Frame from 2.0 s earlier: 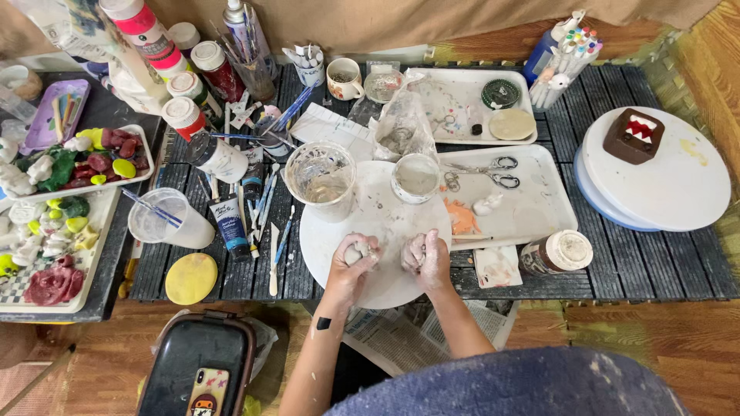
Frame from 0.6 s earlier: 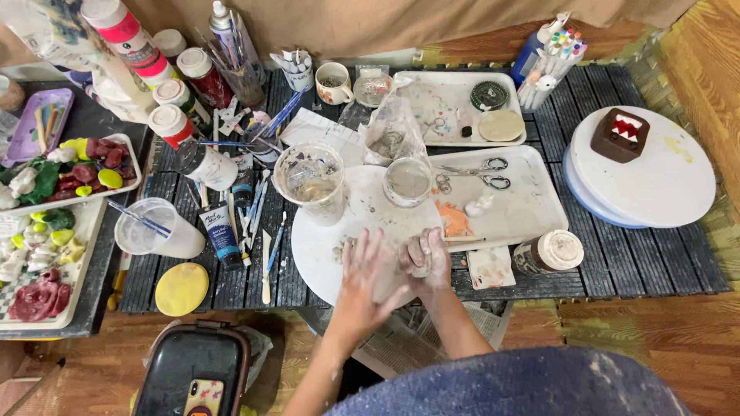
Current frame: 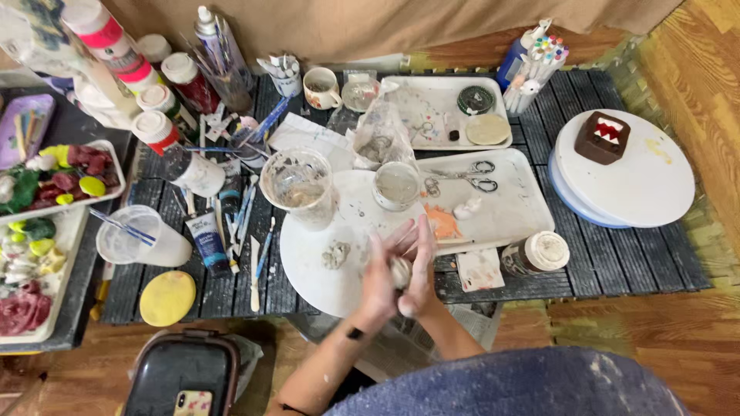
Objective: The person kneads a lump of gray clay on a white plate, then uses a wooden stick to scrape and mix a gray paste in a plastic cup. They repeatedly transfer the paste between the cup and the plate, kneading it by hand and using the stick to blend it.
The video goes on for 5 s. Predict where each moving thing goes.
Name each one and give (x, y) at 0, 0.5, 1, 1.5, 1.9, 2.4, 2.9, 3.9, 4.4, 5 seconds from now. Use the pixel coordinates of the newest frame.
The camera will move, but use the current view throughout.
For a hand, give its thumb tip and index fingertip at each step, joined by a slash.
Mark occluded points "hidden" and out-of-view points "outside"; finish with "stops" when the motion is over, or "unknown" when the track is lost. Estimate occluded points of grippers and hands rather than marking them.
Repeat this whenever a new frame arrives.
large gray clay lump: (400, 273) (416, 263) (415, 284) (418, 281) (421, 278) (445, 257) (399, 251) (395, 245) (401, 255) (388, 260)
left hand: (370, 232)/(412, 221) (388, 273)/(403, 241) (415, 278)/(416, 287) (372, 259)/(407, 253) (329, 273)/(377, 236) (433, 299)/(428, 256) (395, 268)/(388, 245) (380, 268)/(372, 242) (393, 274)/(388, 246) (382, 266)/(373, 235)
right hand: (409, 298)/(423, 227) (447, 260)/(424, 276) (454, 269)/(441, 219) (397, 314)/(397, 285) (392, 287)/(408, 257) (460, 245)/(436, 257) (399, 266)/(395, 243) (400, 260)/(406, 231) (402, 258)/(404, 246) (401, 258)/(403, 252)

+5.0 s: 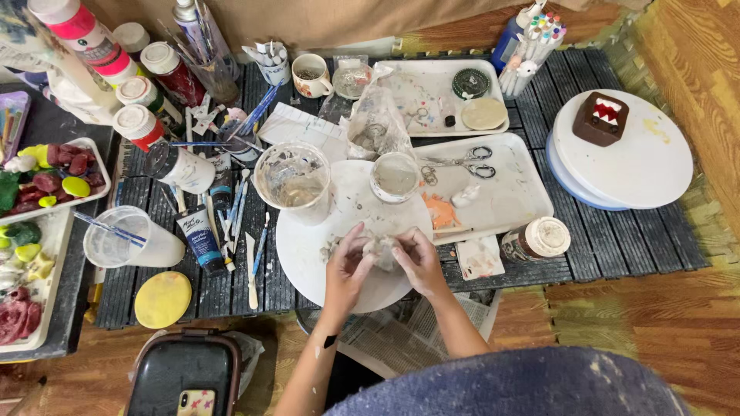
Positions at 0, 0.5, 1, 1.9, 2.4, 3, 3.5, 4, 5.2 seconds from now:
large gray clay lump: (380, 251) (376, 249) (375, 255) (356, 270) (356, 270) (356, 270) (356, 270) (356, 270) hidden
small gray clay lump: (331, 247) (331, 247) (331, 247) (330, 245) (306, 247) hidden hidden hidden hidden
clear plastic cup of gray paste: (295, 181) (295, 181) (295, 181) (295, 181) (295, 181) (313, 202) (337, 242) (329, 243) (348, 249)
small round white tub: (395, 177) (395, 177) (395, 177) (404, 186) (379, 204) stops
left hand: (374, 257)/(363, 226) (375, 257)/(372, 238) (378, 254)/(374, 241) (329, 264)/(319, 241) (315, 268)/(299, 247) (347, 214)/(294, 181) (354, 236)/(311, 210) (355, 245)/(314, 202) (353, 243)/(325, 209)
right hand: (393, 248)/(394, 242) (393, 256)/(389, 238) (395, 251)/(395, 243) (391, 222)/(444, 166) (372, 246)/(396, 179) (321, 208)/(316, 203) (359, 236)/(348, 230) (354, 250)/(341, 247) (365, 242)/(348, 233)

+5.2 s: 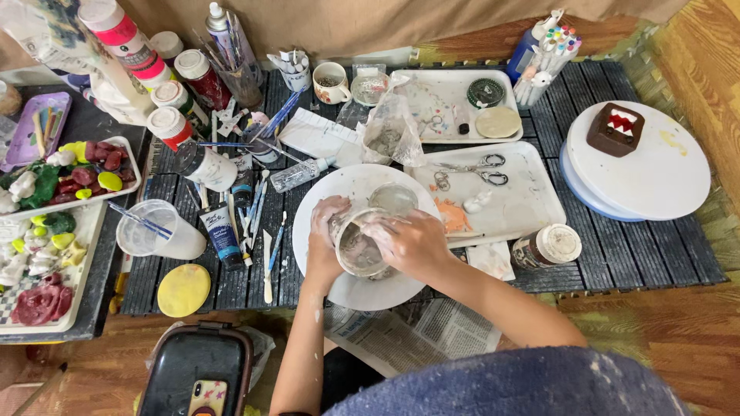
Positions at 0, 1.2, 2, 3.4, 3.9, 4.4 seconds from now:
wooden stick: (363, 231) (366, 234) (356, 244) (359, 254) (378, 245) (399, 235)
left hand: (369, 241)/(344, 208) (373, 246)/(345, 210) (372, 243)/(346, 212) (380, 260)/(353, 216) (371, 244)/(357, 218) (374, 248)/(340, 207)
right hand: (381, 239)/(366, 229) (381, 243)/(372, 236) (358, 251)/(352, 245) (369, 265)/(352, 257) (371, 247)/(362, 232) (442, 222)/(436, 225)

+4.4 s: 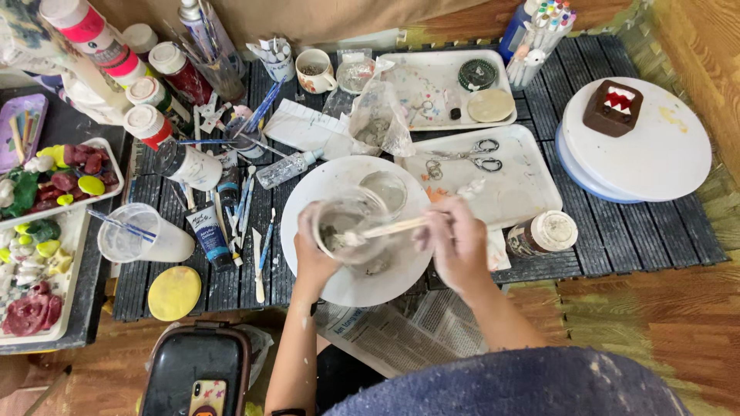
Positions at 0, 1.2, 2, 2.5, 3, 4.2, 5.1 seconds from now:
large gray clay lump: (372, 263) (357, 254) (339, 257) (336, 286) (333, 279) (338, 279) (323, 276)
clear plastic cup of gray paste: (350, 226) (325, 178) stops
wooden stick: (387, 230) (360, 254) (361, 260) (341, 274) (345, 275) (346, 279) (321, 254)
left hand: (364, 242)/(326, 201) (386, 267)/(343, 225) (364, 276)/(333, 234) (357, 299)/(338, 272) (364, 294)/(335, 263) (371, 284)/(346, 261) (357, 283)/(332, 260)
right hand: (431, 215)/(426, 218) (402, 273)/(406, 264) (409, 266)/(408, 261) (392, 266)/(391, 266) (397, 269)/(401, 276) (399, 277)/(402, 282) (381, 266)/(392, 237)

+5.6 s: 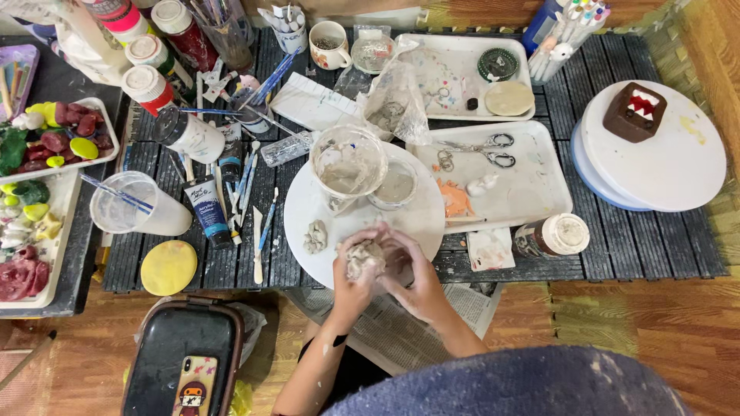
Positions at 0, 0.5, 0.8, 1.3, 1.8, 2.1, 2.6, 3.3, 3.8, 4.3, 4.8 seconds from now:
large gray clay lump: (364, 260) (389, 264) (392, 257) (384, 251) (376, 254) (379, 251) (377, 245) (378, 251) (372, 247) (371, 264) (368, 265)
left hand: (376, 258)/(374, 236) (395, 288)/(386, 226) (390, 276)/(385, 242) (373, 256)/(374, 234) (374, 256)/(368, 227) (370, 250)/(372, 227) (379, 262)/(370, 222) (373, 264)/(372, 234) (356, 255)/(358, 221) (369, 274)/(366, 236) (368, 269)/(371, 246)
right hand: (379, 280)/(390, 234) (388, 277)/(388, 237) (392, 264)/(396, 241) (403, 248)/(396, 230) (378, 276)/(381, 241) (377, 274)/(385, 238) (382, 261)/(384, 231) (384, 258)/(387, 240) (399, 255)/(385, 230) (383, 282)/(387, 250) (369, 276)/(375, 250)

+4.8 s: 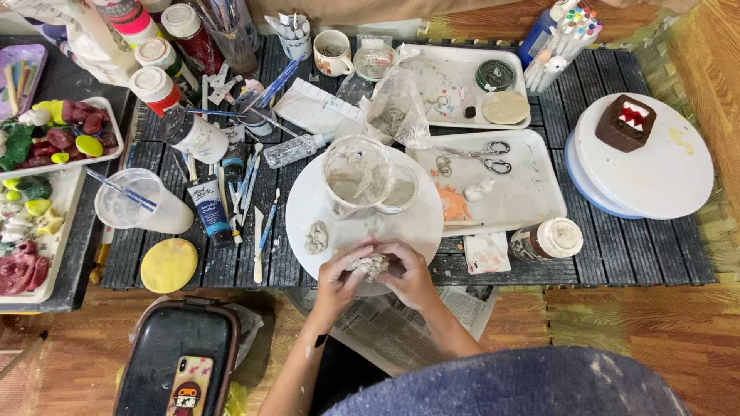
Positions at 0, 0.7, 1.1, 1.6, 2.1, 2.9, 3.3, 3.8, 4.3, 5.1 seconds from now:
large gray clay lump: (370, 266) (366, 263) (330, 247) (355, 250) (360, 242) (360, 245) (363, 252) (361, 250) (372, 251) (369, 252)
wooden stick: hidden hidden (378, 263) (405, 269) (386, 254) (406, 269) (402, 272) (433, 222) (424, 207) (424, 207)
left hand: (371, 269)/(374, 247) (365, 267)/(356, 249) (325, 250)/(322, 239) (353, 253)/(347, 224) (368, 269)/(348, 219) (371, 269)/(349, 225) (371, 275)/(349, 232) (376, 276)/(351, 232) (380, 282)/(360, 235) (369, 274)/(362, 230)
right hand: (371, 277)/(377, 252) (383, 288)/(387, 243) (394, 272)/(398, 255) (425, 272)/(420, 263) (400, 265)/(405, 264) (428, 274)/(422, 271) (425, 273)/(413, 270) (433, 246)/(432, 232) (405, 246)/(413, 220) (374, 267)/(382, 237)

